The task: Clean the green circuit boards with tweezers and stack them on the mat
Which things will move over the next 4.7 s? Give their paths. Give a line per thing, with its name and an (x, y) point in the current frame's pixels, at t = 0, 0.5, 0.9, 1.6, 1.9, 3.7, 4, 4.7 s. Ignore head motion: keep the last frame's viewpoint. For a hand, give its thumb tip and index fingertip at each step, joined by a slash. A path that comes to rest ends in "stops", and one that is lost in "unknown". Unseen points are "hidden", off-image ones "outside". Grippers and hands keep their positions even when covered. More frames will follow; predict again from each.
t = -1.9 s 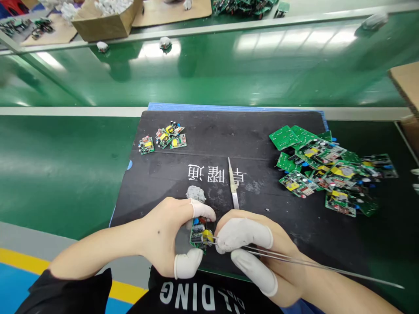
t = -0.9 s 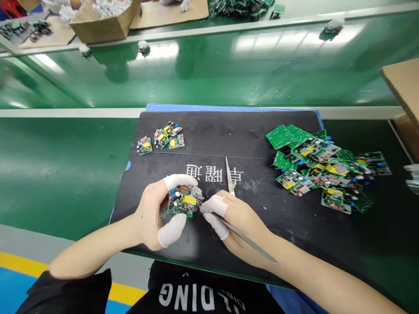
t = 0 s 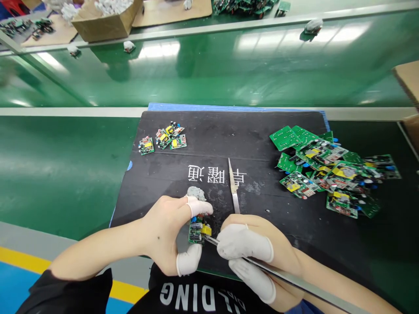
green circuit board with yellow transformer: (199, 230) (200, 228) (179, 178) (180, 160) (161, 175) (168, 192) stops
long metal tweezers: (282, 275) (279, 274) (252, 216) (245, 208) (251, 234) (270, 220) (261, 208) (252, 194)
left hand: (187, 243)/(214, 214) (190, 241)/(212, 215) (179, 188)/(188, 170) (183, 168)/(185, 155) (167, 187)/(163, 164) unknown
right hand: (235, 258)/(221, 268) (238, 255)/(217, 262) (217, 204)/(212, 215) (215, 205)/(210, 209) (222, 221)/(216, 235) (240, 198)/(222, 195) (241, 190)/(220, 185) (255, 182)/(233, 176)

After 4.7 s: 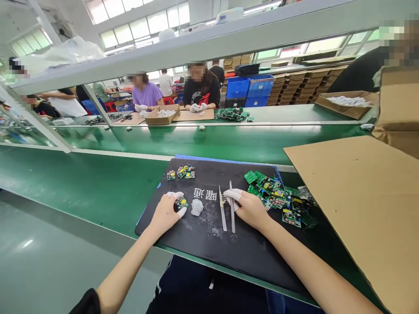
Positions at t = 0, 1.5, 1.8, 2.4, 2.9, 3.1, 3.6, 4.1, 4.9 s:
green circuit board with yellow transformer: (181, 204) (217, 207) (214, 206) (207, 203) (212, 206) (216, 209) (216, 209) (215, 208) (217, 214)
long metal tweezers: (232, 208) (239, 215) (234, 215) (250, 208) (260, 200) (255, 208) (259, 207) (258, 208) (248, 196)
left hand: (181, 207)/(183, 196) (215, 215)/(202, 212) (214, 211)/(204, 208) (214, 209)/(216, 193) (215, 213)/(220, 194) (218, 217)/(223, 195) (218, 216)/(223, 194) (219, 215)/(223, 192) (218, 221)/(227, 198)
right hand: (234, 200)/(221, 195) (214, 211)/(216, 196) (217, 212)/(216, 191) (235, 198)/(224, 192) (236, 199)/(229, 202) (230, 202)/(230, 204) (234, 202)/(233, 208) (234, 203)/(231, 207) (230, 196)/(231, 204)

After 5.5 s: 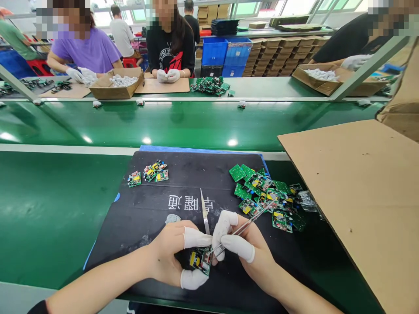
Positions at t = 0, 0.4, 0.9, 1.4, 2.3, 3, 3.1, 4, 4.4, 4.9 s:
green circuit board with yellow transformer: (200, 260) (199, 260) (172, 213) (175, 219) (191, 242) (191, 246) (191, 246) (193, 250) (194, 252) (195, 253)
long metal tweezers: (240, 229) (235, 230) (231, 222) (204, 234) (268, 264) (260, 246) (261, 247) (259, 246) (241, 228) (241, 231)
left hand: (207, 270)/(219, 240) (208, 271)/(222, 240) (176, 219)/(180, 196) (184, 223)/(185, 200) (197, 247)/(206, 221) (196, 254)/(207, 225) (195, 254)/(206, 226) (196, 258)/(210, 229) (198, 266)/(211, 234) (198, 274)/(214, 238)
right hand: (217, 236)/(220, 242) (216, 241)/(218, 244) (203, 224)/(205, 227) (187, 231)/(184, 236) (225, 250)/(221, 252) (223, 243)/(221, 248) (222, 242)/(220, 246) (222, 243)/(220, 249) (215, 235)/(216, 241) (221, 236)/(219, 240)

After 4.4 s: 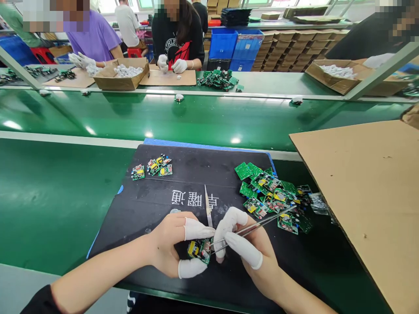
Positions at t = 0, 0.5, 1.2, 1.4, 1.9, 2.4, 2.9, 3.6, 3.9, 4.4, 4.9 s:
green circuit board with yellow transformer: (200, 249) (201, 250) (200, 249) (200, 249) (200, 249) (200, 250) (200, 250) (184, 233) (185, 237) (190, 241) (195, 247)
long metal tweezers: (251, 228) (251, 231) (257, 235) (255, 233) (253, 232) (248, 230) (242, 228) (226, 214) (207, 233) (285, 249) (280, 281)
left hand: (202, 263)/(218, 232) (204, 272)/(222, 237) (204, 272)/(221, 238) (203, 271)/(220, 237) (205, 270)/(222, 236) (205, 273)/(220, 242) (203, 272)/(223, 240) (182, 259)/(199, 224) (181, 261)/(199, 229) (189, 264)/(205, 236) (202, 257)/(209, 229)
right hand: (223, 233)/(223, 239) (230, 235)/(227, 239) (231, 234)/(228, 238) (230, 234)/(228, 238) (229, 235)/(227, 238) (225, 235)/(225, 240) (223, 232)/(225, 237) (213, 209)/(216, 214) (188, 230)/(184, 235) (244, 232)/(239, 233) (235, 259)/(231, 258)

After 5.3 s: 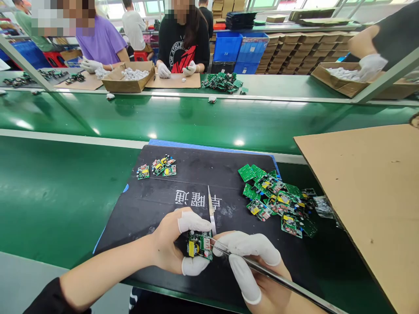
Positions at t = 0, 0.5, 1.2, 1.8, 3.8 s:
long metal tweezers: (278, 279) (278, 264) (271, 248) (267, 236) hidden
left hand: (206, 256)/(213, 226) (205, 244)/(211, 222) (204, 255)/(211, 226) (205, 253)/(213, 227) (211, 261)/(209, 223)
right hand: (233, 255)/(232, 254) (236, 248)/(232, 246) (237, 243)/(230, 244) (233, 232)/(230, 243) unknown

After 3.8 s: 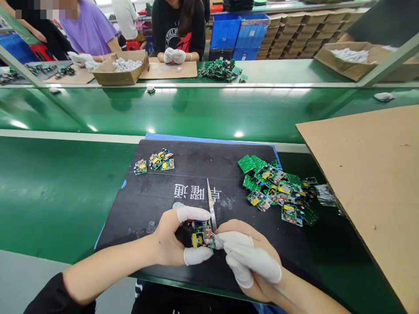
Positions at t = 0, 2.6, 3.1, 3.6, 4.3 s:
green circuit board with yellow transformer: (202, 235) (197, 231) (198, 232) (197, 227) (180, 227)
long metal tweezers: hidden (239, 268) hidden hidden (208, 228)
left hand: (211, 254)/(208, 216) (210, 232)/(208, 213) (210, 232)/(207, 215) (208, 227)/(208, 209) (189, 238)/(196, 208)

